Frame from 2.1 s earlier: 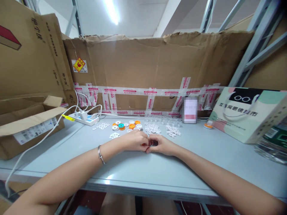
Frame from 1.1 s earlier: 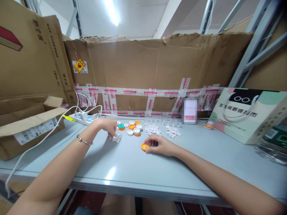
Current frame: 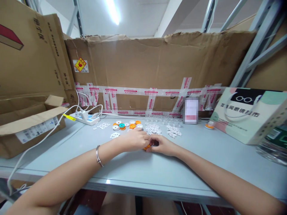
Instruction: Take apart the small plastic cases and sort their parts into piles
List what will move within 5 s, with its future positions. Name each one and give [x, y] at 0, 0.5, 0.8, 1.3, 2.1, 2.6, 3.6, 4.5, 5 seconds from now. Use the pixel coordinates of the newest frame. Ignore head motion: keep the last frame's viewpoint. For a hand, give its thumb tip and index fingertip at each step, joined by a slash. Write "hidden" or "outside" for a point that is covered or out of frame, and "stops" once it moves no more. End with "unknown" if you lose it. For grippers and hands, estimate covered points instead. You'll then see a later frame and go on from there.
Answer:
orange plastic disc: [147, 148] [147, 147] [147, 147] [147, 147] [146, 147] [146, 147] [148, 145] [148, 141] hidden
left hand: [146, 145]/[142, 144] [148, 145]/[145, 145] [148, 145]/[146, 145] [146, 144]/[144, 144] [99, 131]/[97, 132] [99, 134]/[98, 134] [128, 129]/[129, 129] [145, 143]/[146, 145] [109, 122]/[111, 124]
right hand: [147, 151]/[148, 147] [147, 151]/[150, 147] [147, 150]/[150, 147] [146, 151]/[147, 146] [147, 152]/[146, 145] [147, 152]/[146, 145] [148, 149]/[147, 145] [147, 147]/[144, 138] [147, 143]/[144, 136]

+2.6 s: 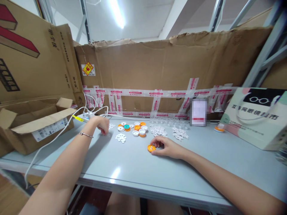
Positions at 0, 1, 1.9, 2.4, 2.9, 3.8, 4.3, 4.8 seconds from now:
orange plastic disc: [152, 148] [153, 147] [154, 143] hidden hidden [121, 125] stops
left hand: [105, 134]/[104, 134] [133, 130]/[134, 130] [150, 145]/[152, 146] [114, 123]/[116, 125] [117, 125]/[119, 127] [153, 149]/[155, 150] [155, 151]/[154, 154] [107, 127]/[109, 128]
right hand: [152, 153]/[151, 147] [154, 151]/[152, 147] [152, 148]/[149, 140] [152, 145]/[149, 138] [152, 145]/[149, 139] [174, 120]/[171, 120] [208, 124]/[220, 120] [207, 125]/[216, 122]

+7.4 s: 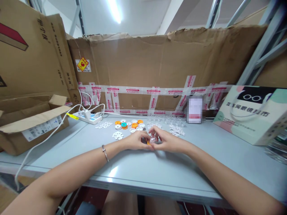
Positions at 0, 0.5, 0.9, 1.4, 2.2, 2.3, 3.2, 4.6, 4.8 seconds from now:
clear plastic dome cover: [153, 140] [152, 142] [164, 115] hidden hidden hidden hidden hidden hidden
small white plastic insert: [152, 140] [151, 142] [151, 142] [151, 142] [151, 142] [152, 143] [157, 123] [148, 128] [148, 128]
left hand: [154, 150]/[152, 146] [152, 152]/[151, 146] [152, 152]/[152, 146] [152, 152]/[152, 146] [152, 153]/[149, 147] [152, 153]/[149, 147] [151, 154]/[151, 147] [150, 131]/[151, 128] [149, 131]/[151, 127]
right hand: [150, 145]/[150, 137] [152, 144]/[150, 141] [164, 116]/[163, 113] [160, 120]/[158, 115] [152, 142]/[149, 144] [153, 142]/[149, 145] [156, 130]/[150, 133] [149, 130]/[148, 129] [150, 129]/[147, 129]

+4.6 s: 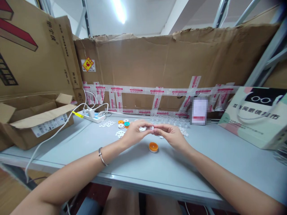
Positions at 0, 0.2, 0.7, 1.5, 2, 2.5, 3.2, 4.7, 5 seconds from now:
small white plastic insert: [152, 128] [152, 128] [153, 132] [151, 130] [146, 126] [150, 129] [150, 130] [152, 133] [162, 125]
left hand: [153, 131]/[154, 128] [152, 131]/[154, 127] [152, 133]/[153, 133] [153, 133]/[152, 130] [147, 127]/[149, 125] [150, 130]/[150, 129] [150, 132]/[153, 129] [151, 134]/[153, 135] [146, 129]/[152, 128]
right hand: [153, 130]/[151, 129] [154, 129]/[151, 129] [153, 130]/[150, 131] [157, 126]/[159, 128] [162, 128]/[163, 128] [152, 132]/[148, 131] [152, 131]/[150, 131] [152, 131]/[151, 133] [161, 124]/[161, 125]

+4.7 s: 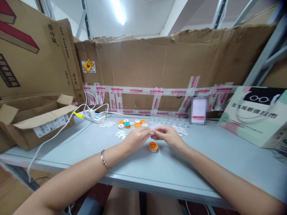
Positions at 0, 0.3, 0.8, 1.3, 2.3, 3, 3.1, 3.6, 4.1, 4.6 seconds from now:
orange plastic disc: [153, 146] [153, 146] [153, 146] [153, 146] [153, 146] [153, 146] [153, 146] [153, 145] [155, 134] [149, 127]
small white plastic insert: [152, 133] [161, 125] hidden hidden hidden hidden hidden hidden hidden hidden
left hand: [151, 133]/[153, 134] [146, 128]/[152, 127] [145, 128]/[151, 128] [150, 131]/[151, 127] [150, 134]/[152, 131] [151, 133]/[154, 136] [151, 135]/[153, 138] [154, 153]/[151, 146] [154, 148]/[150, 139] [146, 130]/[147, 131]
right hand: [151, 131]/[151, 132] [160, 124]/[161, 125] [164, 127]/[165, 128] [161, 125]/[160, 124] [177, 128]/[186, 131] [163, 134]/[163, 135] [161, 132]/[162, 134] [153, 155]/[154, 146] [154, 138]/[153, 133] [154, 136]/[151, 125]

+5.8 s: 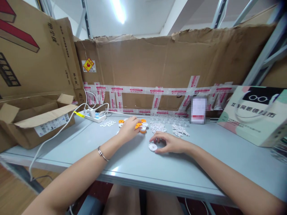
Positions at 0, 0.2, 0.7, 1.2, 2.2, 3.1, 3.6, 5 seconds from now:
white round case base: [153, 147] [151, 145] [151, 143] [150, 142] [150, 143] [149, 145] [149, 145] [149, 143]
left hand: [142, 129]/[143, 126] [150, 140]/[149, 140] [151, 144]/[148, 142] [148, 143]/[146, 143] [121, 130]/[121, 131] [151, 144]/[151, 145] [150, 143]/[150, 144] [119, 130]/[120, 132]
right hand: [156, 152]/[151, 144] [152, 150]/[152, 144] [149, 146]/[151, 141] [149, 145]/[151, 141] [152, 148]/[148, 140] stops

